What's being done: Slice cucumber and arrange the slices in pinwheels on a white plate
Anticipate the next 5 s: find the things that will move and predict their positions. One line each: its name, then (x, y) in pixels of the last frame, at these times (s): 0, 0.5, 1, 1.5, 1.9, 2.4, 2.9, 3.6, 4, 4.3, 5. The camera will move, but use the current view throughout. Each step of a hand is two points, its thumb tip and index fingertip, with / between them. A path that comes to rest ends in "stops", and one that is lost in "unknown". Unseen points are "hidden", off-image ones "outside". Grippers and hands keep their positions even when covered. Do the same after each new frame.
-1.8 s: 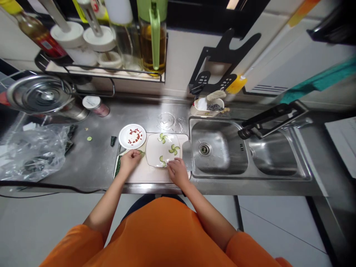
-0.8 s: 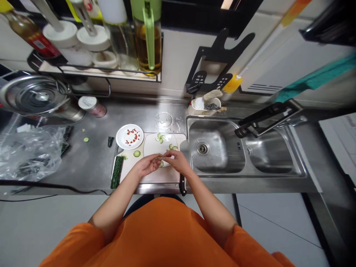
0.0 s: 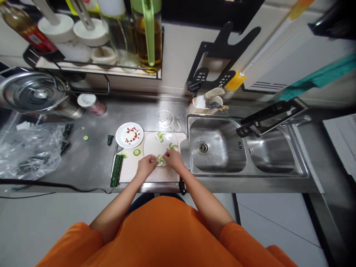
thin cucumber slice: (137, 152) (137, 152) (137, 152) (137, 152) (137, 152) (137, 152) (137, 152) (137, 152) (137, 152) (137, 152) (151, 156)
left hand: (157, 161)/(157, 160) (157, 162)/(158, 161) (157, 162)/(158, 162) (157, 163)/(158, 162) (157, 162)/(158, 162) (157, 162)/(157, 162) (156, 162)/(158, 164) (156, 162)/(158, 163) (134, 154)/(133, 150) (136, 153)/(135, 151) (150, 155)/(148, 154)
right hand: (165, 156)/(164, 158) (165, 156)/(164, 158) (165, 156)/(164, 159) (165, 156)/(164, 158) (164, 156)/(164, 159) (163, 155)/(163, 157) (163, 156)/(164, 157) (167, 160)/(166, 162) (169, 163)/(167, 165) (168, 164)/(166, 166) (157, 155)/(156, 153)

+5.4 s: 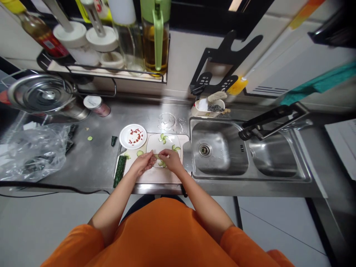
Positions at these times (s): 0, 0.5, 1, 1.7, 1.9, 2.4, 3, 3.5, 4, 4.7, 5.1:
thin cucumber slice: (140, 153) (140, 153) (140, 153) (140, 153) (140, 153) (140, 153) (140, 153) (140, 153) (140, 153) (153, 155) (154, 154)
left hand: (155, 150)/(155, 156) (153, 151)/(152, 150) (147, 151)/(148, 152) (147, 151)/(147, 151) (146, 150)/(146, 147) (150, 158)/(153, 151) (151, 159)/(152, 152) (136, 155)/(137, 150) (139, 154)/(138, 152) (154, 155)/(152, 154) (154, 150)/(154, 157)
right hand: (160, 154)/(158, 157) (158, 154)/(158, 155) (157, 148)/(157, 149) (157, 146)/(156, 148) (157, 146)/(157, 148) (158, 156)/(154, 150) (159, 156)/(154, 150) (162, 154)/(159, 150) (162, 157)/(160, 153) (155, 154)/(154, 154) (158, 155)/(157, 156)

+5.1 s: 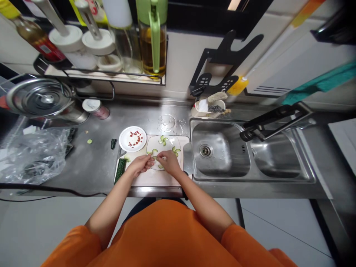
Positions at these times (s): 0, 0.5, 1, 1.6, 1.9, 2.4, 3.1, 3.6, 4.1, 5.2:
left hand: (153, 153)/(154, 160) (152, 154)/(150, 156) (149, 149)/(150, 149) (149, 148)/(151, 149) (148, 148)/(150, 149) (149, 148)/(150, 147) (149, 148)/(150, 148) (148, 148)/(149, 149) (134, 145)/(134, 145) (149, 153)/(150, 153)
right hand: (158, 157)/(157, 159) (157, 157)/(155, 159) (158, 153)/(157, 151) (158, 153)/(157, 151) (157, 153)/(157, 151) (157, 152)/(155, 152) (157, 153)/(155, 155) (159, 154)/(157, 156) (170, 162)/(168, 162) (166, 158)/(163, 159)

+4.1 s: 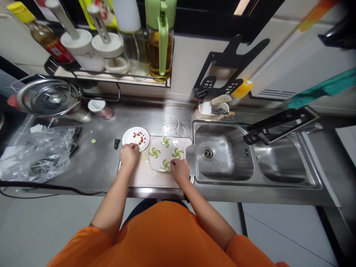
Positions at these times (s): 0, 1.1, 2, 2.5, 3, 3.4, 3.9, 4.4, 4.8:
left hand: (137, 146)/(136, 146) (152, 154)/(153, 154) (154, 153)/(154, 155) (153, 153)/(154, 155) (153, 153)/(153, 154) (140, 145)/(140, 146) (140, 141)/(139, 143) (161, 140)/(162, 142) (165, 141)/(165, 143)
right hand: (173, 163)/(170, 163) (168, 159)/(165, 160) (158, 154)/(155, 152) (158, 154)/(155, 152) (160, 153)/(156, 151) (165, 154)/(161, 152) (167, 156)/(164, 154) (172, 150)/(168, 147) (171, 146)/(168, 142)

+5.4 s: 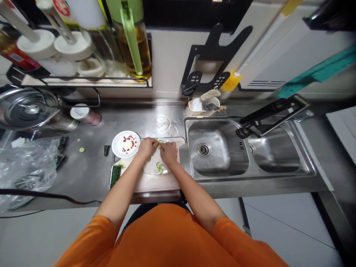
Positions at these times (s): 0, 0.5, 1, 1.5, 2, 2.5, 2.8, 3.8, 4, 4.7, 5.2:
left hand: (157, 142)/(157, 144) (156, 143)/(157, 142) (156, 143)/(158, 143) (156, 143)/(158, 142) (156, 143)/(158, 142) (155, 142)/(155, 140) (138, 145)/(138, 144) (132, 147)/(133, 148) (132, 148)/(133, 148) (168, 155)/(169, 156) (171, 155)/(170, 157)
right hand: (162, 147)/(159, 143) (162, 147)/(159, 142) (162, 146)/(159, 142) (162, 147)/(159, 142) (163, 147)/(159, 142) (164, 146)/(160, 143) (165, 150)/(161, 147) (168, 159)/(164, 156) (170, 160)/(166, 157) (177, 161)/(174, 158) (177, 160)/(174, 158)

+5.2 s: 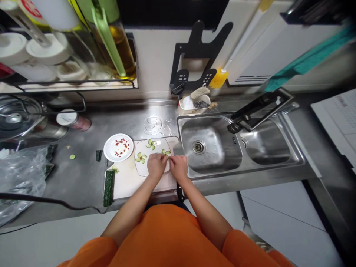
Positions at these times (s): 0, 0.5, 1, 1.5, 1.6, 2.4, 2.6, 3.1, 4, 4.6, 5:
left hand: (165, 155)/(165, 157) (165, 155)/(164, 157) (160, 155)/(160, 156) (121, 145)/(120, 144) (121, 143)/(120, 143) (118, 146)/(118, 147) (122, 149)/(122, 147) (122, 146)/(123, 144) (150, 168)/(151, 169) stops
right hand: (171, 160)/(168, 158) (171, 159)/(168, 157) (171, 160)/(168, 158) (165, 161)/(162, 159) (165, 161)/(162, 159) (164, 161)/(161, 159) (164, 161)/(161, 160) (165, 162)/(162, 160) (162, 166)/(159, 165) (157, 168)/(157, 169) (157, 167)/(157, 170)

